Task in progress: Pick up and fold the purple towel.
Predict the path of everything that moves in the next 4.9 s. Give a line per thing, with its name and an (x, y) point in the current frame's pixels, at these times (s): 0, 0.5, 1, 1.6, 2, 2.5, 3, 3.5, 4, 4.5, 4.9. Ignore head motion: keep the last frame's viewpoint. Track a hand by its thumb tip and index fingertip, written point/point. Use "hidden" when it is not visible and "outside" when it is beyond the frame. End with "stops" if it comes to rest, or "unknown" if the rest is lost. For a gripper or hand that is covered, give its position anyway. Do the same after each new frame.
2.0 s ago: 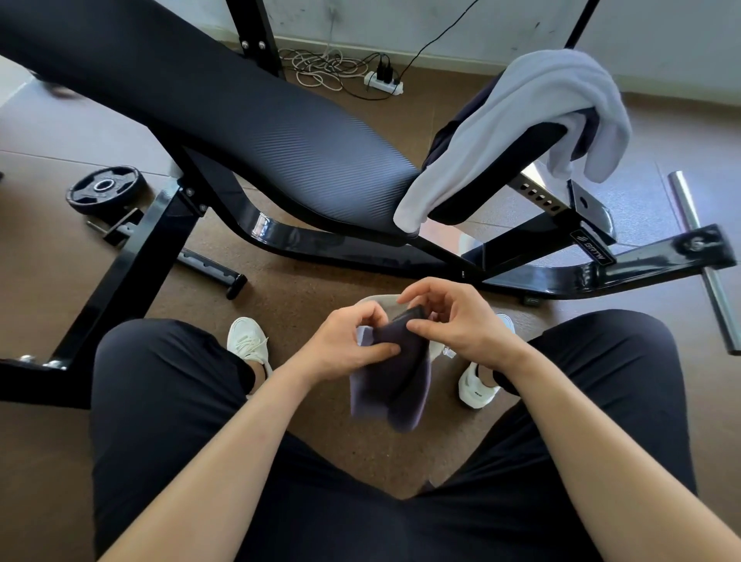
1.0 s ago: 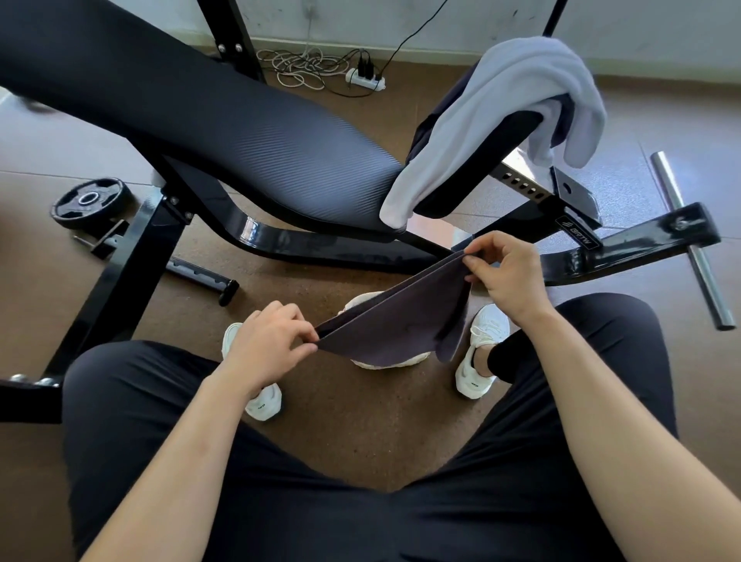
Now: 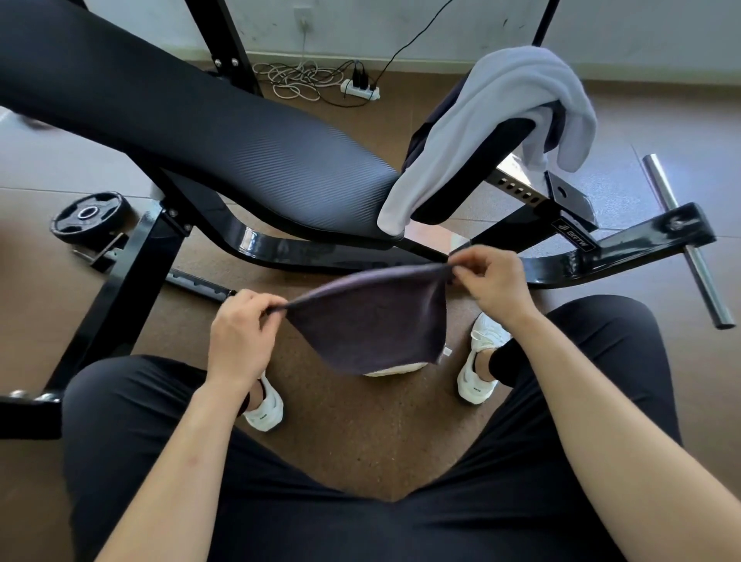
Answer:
purple towel: (373, 319) (368, 321) (367, 315) (365, 338) (371, 344) (384, 337) (359, 335) (362, 362) (387, 330) (415, 290) (408, 297)
left hand: (278, 311)/(283, 300) (286, 297)/(289, 296) (305, 292)/(305, 294) (359, 319)/(362, 308) (347, 335)/(366, 310) (345, 338)/(349, 321) (349, 317)/(349, 306) (346, 321)/(344, 307) (364, 333)/(363, 324) (361, 356)/(362, 348) (333, 311)/(336, 309)
right hand: (459, 272)/(450, 264) (466, 280)/(459, 275) (428, 273)/(428, 274) (373, 316)/(370, 305) (376, 315)/(374, 306) (397, 307)/(391, 301) (387, 325)/(380, 298) (371, 330)/(351, 327) (412, 294)/(390, 290) (467, 243)/(458, 222) (493, 262)/(476, 233)

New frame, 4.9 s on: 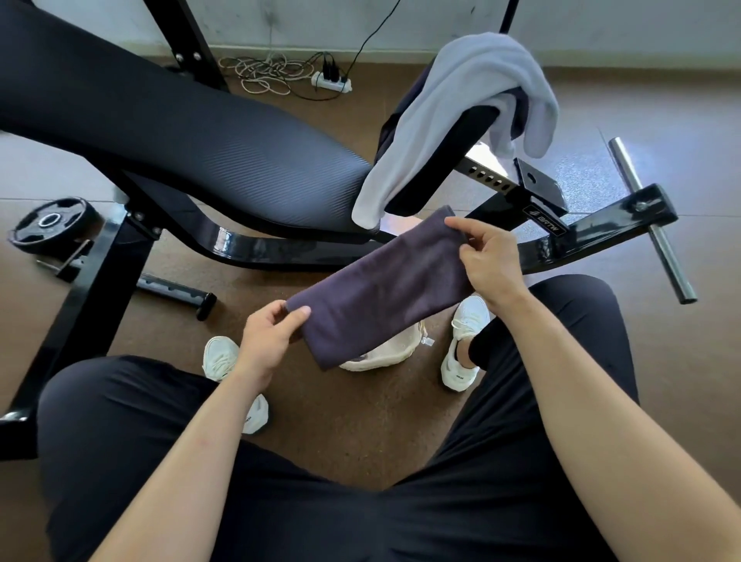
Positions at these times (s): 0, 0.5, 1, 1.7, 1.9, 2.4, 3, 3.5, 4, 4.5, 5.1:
purple towel: (382, 290) (355, 318) (343, 337) (354, 331) (360, 336) (343, 327) (332, 335) (342, 332) (343, 319) (347, 306) (345, 333)
left hand: (307, 309)/(310, 306) (312, 309)/(313, 300) (334, 318)/(331, 308) (342, 341)/(328, 290) (338, 338)/(342, 315) (312, 306)/(307, 300) (317, 308)/(307, 292) (343, 329)/(344, 298) (335, 343)/(329, 297) (288, 299)/(316, 297) (345, 335)/(352, 327)
right hand: (464, 250)/(446, 223) (398, 287)/(378, 261) (349, 315)/(340, 302) (365, 312)/(353, 300) (368, 309)/(359, 298) (382, 298)/(374, 272) (375, 324)/(346, 297) (355, 298)/(350, 298) (375, 288)/(372, 287) (389, 278)/(385, 282) (378, 294)/(359, 283)

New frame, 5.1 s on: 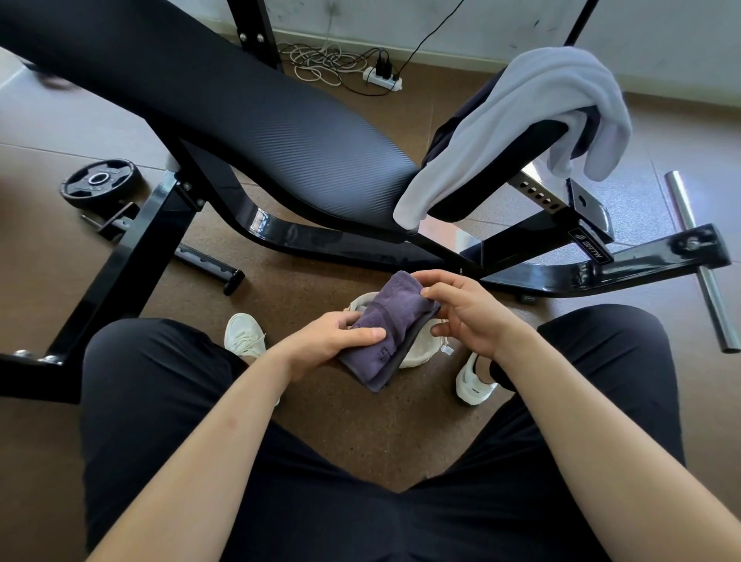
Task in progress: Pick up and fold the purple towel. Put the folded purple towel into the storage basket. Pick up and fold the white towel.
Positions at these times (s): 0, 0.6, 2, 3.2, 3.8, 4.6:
purple towel: (388, 329) (387, 297) (398, 349) (394, 340) (392, 346) (392, 346)
left hand: (386, 331)/(390, 324) (391, 307)/(371, 270) (376, 335)/(370, 321) (359, 327)/(348, 304) (380, 280)/(386, 279) (524, 143)/(505, 98)
right hand: (421, 295)/(404, 282) (400, 291)/(405, 263) (403, 344)/(400, 310) (383, 343)/(393, 310) (408, 268)/(411, 271) (583, 120)/(645, 93)

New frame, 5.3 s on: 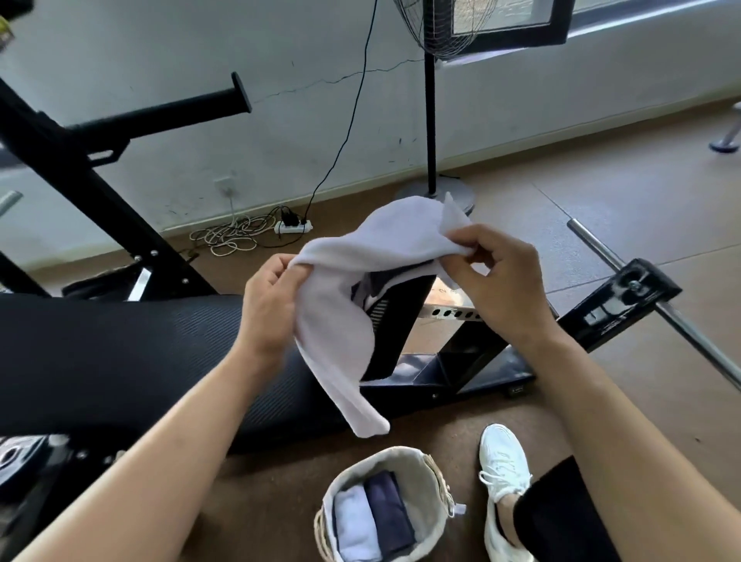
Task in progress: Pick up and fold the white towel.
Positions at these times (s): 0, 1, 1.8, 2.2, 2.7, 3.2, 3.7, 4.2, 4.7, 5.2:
white towel: (359, 278) (334, 522) (381, 547) outside (385, 509) (396, 459) (374, 532) outside (383, 497) (369, 494)
left hand: (304, 260)/(314, 268) (224, 561)/outside outside outside outside outside outside outside outside (266, 556)/outside
right hand: (442, 258)/(443, 244) (394, 532)/(393, 521) outside outside (367, 531)/(376, 536) (454, 392)/(446, 405) (357, 544)/(342, 499) outside (372, 481)/(378, 491) (387, 476)/(378, 473)

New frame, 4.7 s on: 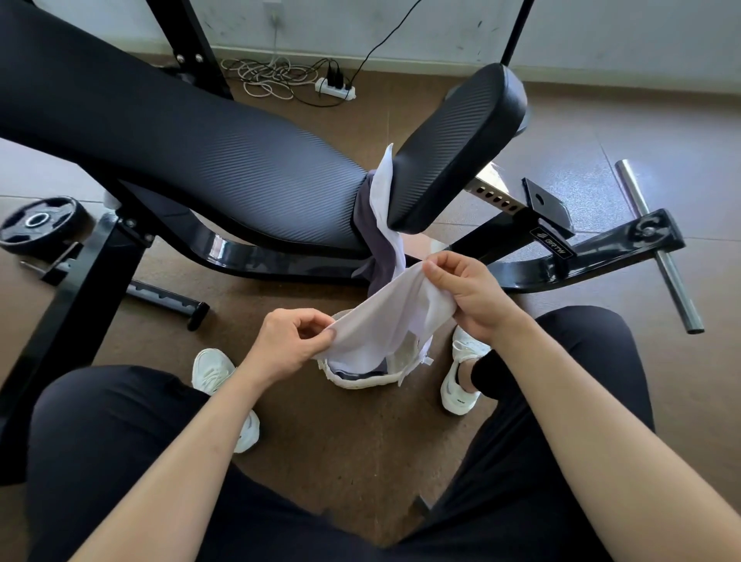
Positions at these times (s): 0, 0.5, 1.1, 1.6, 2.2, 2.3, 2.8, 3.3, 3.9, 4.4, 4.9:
white towel: (386, 321) (374, 315) (351, 330) (354, 347) (363, 344) (365, 348) (346, 338) (341, 357) (352, 342) (344, 340) (355, 350)
left hand: (333, 332)/(339, 328) (325, 296)/(328, 302) (347, 307)/(354, 303) (350, 308)/(357, 300) (357, 310)/(357, 304) (352, 305)/(354, 300) (310, 308)/(315, 301) (259, 317)/(260, 310) (263, 331)/(264, 333) (257, 317)/(259, 319) (251, 309)/(255, 308)
right hand: (423, 264)/(425, 272) (426, 274)/(419, 270) (367, 308)/(366, 291) (361, 301)/(364, 299) (354, 296)/(359, 305) (353, 303)/(360, 307) (397, 342)/(403, 338) (428, 338)/(431, 339) (446, 309)/(443, 315) (441, 293)/(438, 294) (436, 286)/(445, 289)

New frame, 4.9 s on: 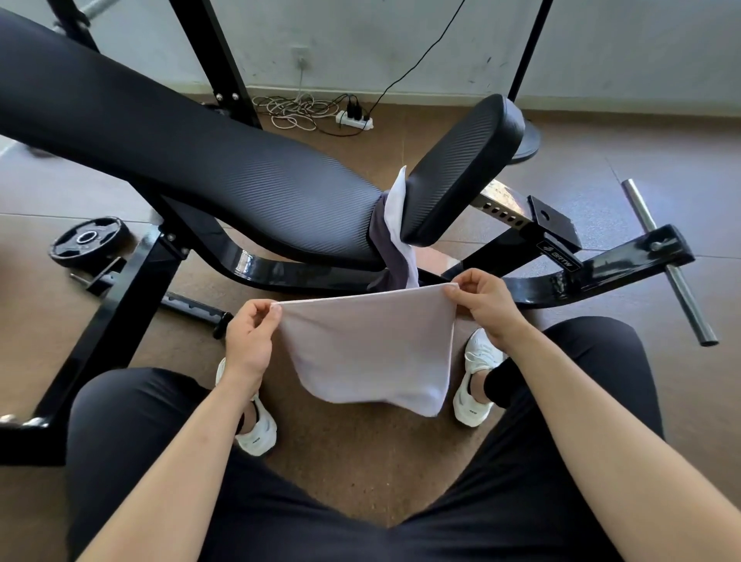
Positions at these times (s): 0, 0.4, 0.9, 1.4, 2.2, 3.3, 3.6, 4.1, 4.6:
white towel: (368, 345) (367, 321) (377, 342) (363, 339) (367, 332) (355, 358) (383, 357) (408, 321) (431, 295)
left hand: (277, 306)/(281, 306) (289, 309)/(293, 309) (347, 312)/(348, 309) (355, 313)/(361, 307) (356, 344)/(337, 286) (353, 316)/(350, 305) (342, 314)/(354, 300) (371, 360)/(366, 361) (348, 324)/(351, 319)
right hand: (443, 289)/(451, 291) (441, 288)/(444, 292) (389, 297)/(391, 299) (365, 315)/(364, 304) (389, 307)/(388, 302) (357, 326)/(348, 306) (375, 315)/(360, 316) (436, 275)/(420, 270) (507, 253)/(491, 236)

